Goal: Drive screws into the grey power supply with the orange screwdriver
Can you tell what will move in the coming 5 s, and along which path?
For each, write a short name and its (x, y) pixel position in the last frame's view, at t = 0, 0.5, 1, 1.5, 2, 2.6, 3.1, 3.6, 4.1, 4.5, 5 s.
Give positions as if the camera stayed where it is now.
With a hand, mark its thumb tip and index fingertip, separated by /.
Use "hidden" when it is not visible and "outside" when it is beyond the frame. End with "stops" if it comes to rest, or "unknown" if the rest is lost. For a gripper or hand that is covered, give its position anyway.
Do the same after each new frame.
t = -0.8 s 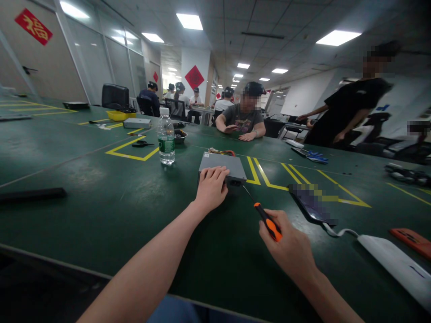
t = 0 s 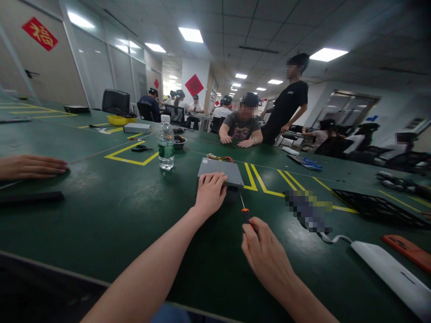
orange and black screwdriver: (246, 218) (248, 219) (248, 220) (251, 218) (252, 219) (252, 217) (253, 216) (252, 217) (243, 216) (241, 215) (236, 216)
right hand: (249, 234)/(245, 225) (251, 235)/(245, 226) (249, 233)/(249, 225) (254, 231)/(254, 223) (253, 229)/(257, 226) (252, 227)/(254, 221) (253, 227)/(255, 223) (255, 227)/(257, 223) (246, 229)/(247, 223) (245, 227)/(246, 222) (244, 231)/(232, 224)

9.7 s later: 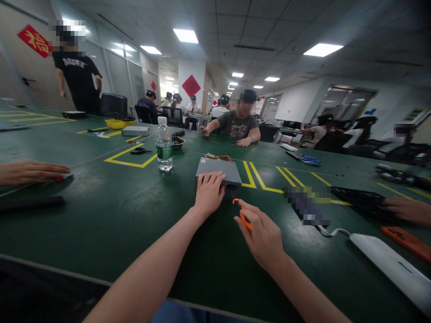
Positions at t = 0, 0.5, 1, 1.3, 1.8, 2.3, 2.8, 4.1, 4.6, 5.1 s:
orange and black screwdriver: (239, 208) (236, 210) (231, 212) (236, 210) (262, 212) (257, 210) (254, 208) (254, 209) (250, 209) (247, 209)
right hand: (237, 221)/(236, 216) (236, 222)/(236, 215) (235, 223)/(231, 219) (237, 221)/(235, 215) (261, 223)/(264, 213) (258, 221)/(259, 211) (255, 220)/(254, 212) (254, 220)/(255, 212) (251, 222)/(249, 214) (249, 224)/(243, 217)

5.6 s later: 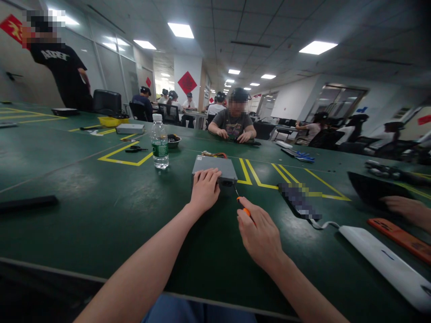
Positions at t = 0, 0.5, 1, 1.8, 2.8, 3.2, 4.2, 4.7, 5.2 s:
orange and black screwdriver: (242, 205) (245, 204) (246, 204) (243, 207) (263, 201) (256, 203) (237, 204) (226, 208) (224, 209)
right hand: (242, 218)/(238, 213) (244, 215)/(241, 210) (246, 214)/(245, 208) (244, 218)/(243, 211) (267, 209)/(274, 205) (260, 213)/(261, 205) (242, 214)/(239, 208) (230, 224)/(220, 218) (226, 231)/(216, 225)

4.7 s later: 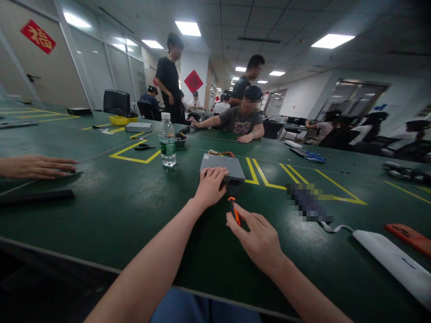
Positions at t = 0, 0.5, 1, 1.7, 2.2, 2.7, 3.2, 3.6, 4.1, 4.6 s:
orange and black screwdriver: (234, 207) (232, 208) (230, 210) (230, 208) (240, 202) (236, 211) (233, 213) (237, 207) (235, 203) (244, 204)
right hand: (238, 224)/(228, 217) (234, 230)/(224, 223) (229, 234)/(225, 223) (231, 232)/(225, 220) (240, 213)/(241, 211) (234, 219)/(239, 223) (228, 208)/(229, 211) (236, 216)/(237, 204) (235, 214)/(231, 205) (246, 219)/(240, 215)

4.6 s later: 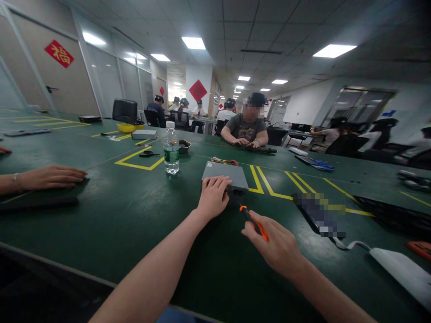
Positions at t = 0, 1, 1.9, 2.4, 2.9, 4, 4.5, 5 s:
orange and black screwdriver: (248, 216) (246, 214) (245, 214) (251, 210) (246, 216) (273, 210) (264, 215) (262, 219)
left hand: (225, 194)/(233, 184) (229, 192)/(233, 184) (229, 191)/(233, 185) (229, 191)/(232, 184) (229, 191)/(232, 184) (232, 197)/(234, 182) (234, 202)/(240, 184) (230, 196)/(232, 181)
right hand: (250, 232)/(244, 227) (245, 228)/(239, 226) (249, 227)/(237, 222) (254, 224)/(246, 219) (250, 229)/(242, 228) (277, 218)/(277, 213) (266, 226)/(262, 223) (263, 230)/(257, 229)

